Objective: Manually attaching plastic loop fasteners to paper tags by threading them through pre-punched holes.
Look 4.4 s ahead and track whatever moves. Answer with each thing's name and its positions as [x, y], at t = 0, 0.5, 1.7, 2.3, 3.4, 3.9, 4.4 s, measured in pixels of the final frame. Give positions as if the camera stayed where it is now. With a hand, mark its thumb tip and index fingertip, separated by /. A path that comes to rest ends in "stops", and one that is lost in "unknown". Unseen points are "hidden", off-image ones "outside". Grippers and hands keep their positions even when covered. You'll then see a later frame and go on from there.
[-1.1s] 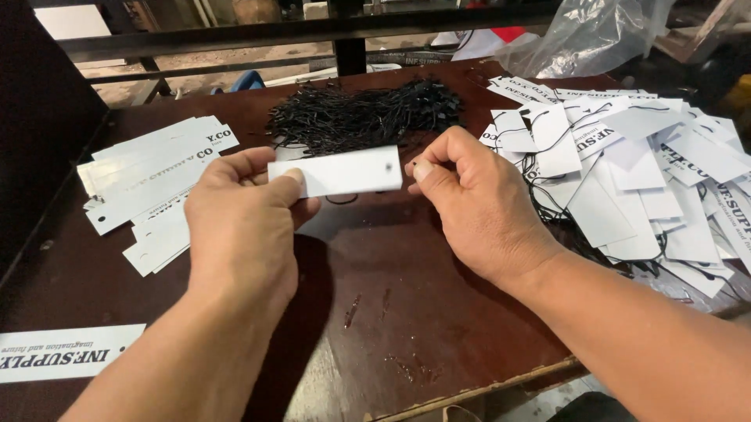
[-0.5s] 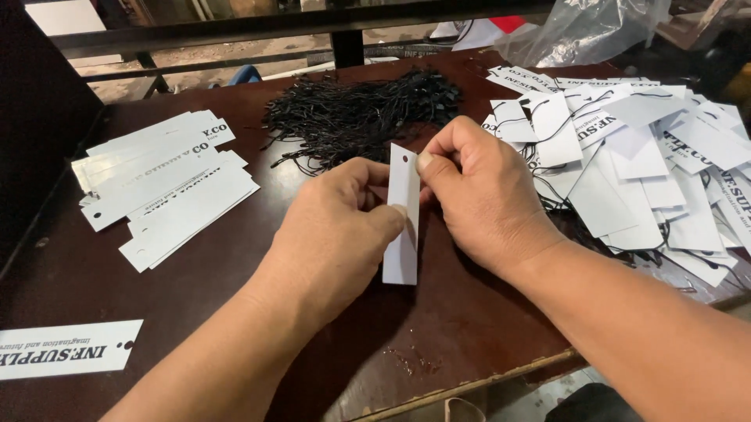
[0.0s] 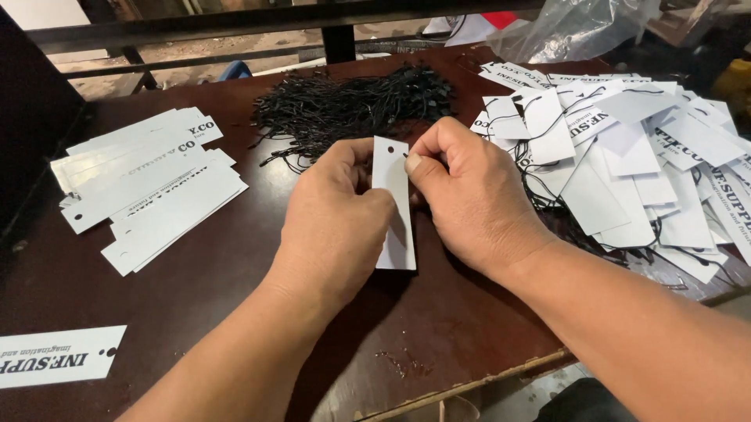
white printed paper tag: [394, 205] [397, 216] [434, 225] [426, 231] [422, 201] [436, 174] [463, 159]
black string loop fastener: hidden hidden hidden hidden [373, 186] [418, 142] [449, 124]
left hand: [373, 199]/[395, 159] [387, 203]/[408, 166] [383, 175]/[383, 193] [376, 176]/[375, 195] [312, 152]/[299, 159] [379, 194]/[374, 216] [357, 202]/[358, 220]
right hand: [414, 160]/[416, 172] [408, 166]/[408, 174] [398, 169]/[394, 189] [406, 191]/[391, 197] [418, 168]/[434, 189] [442, 140]/[448, 157] [477, 128]/[477, 139]

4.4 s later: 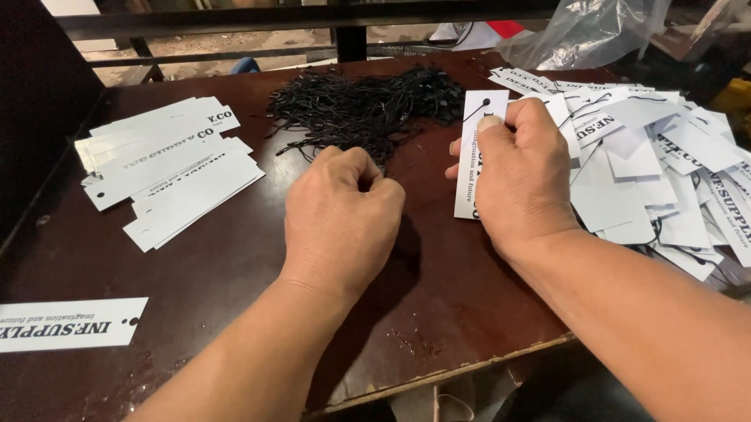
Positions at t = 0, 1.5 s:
black string loop fastener: [467, 118] [442, 175]
left hand: [376, 190]/[375, 207] [391, 198]/[398, 214]

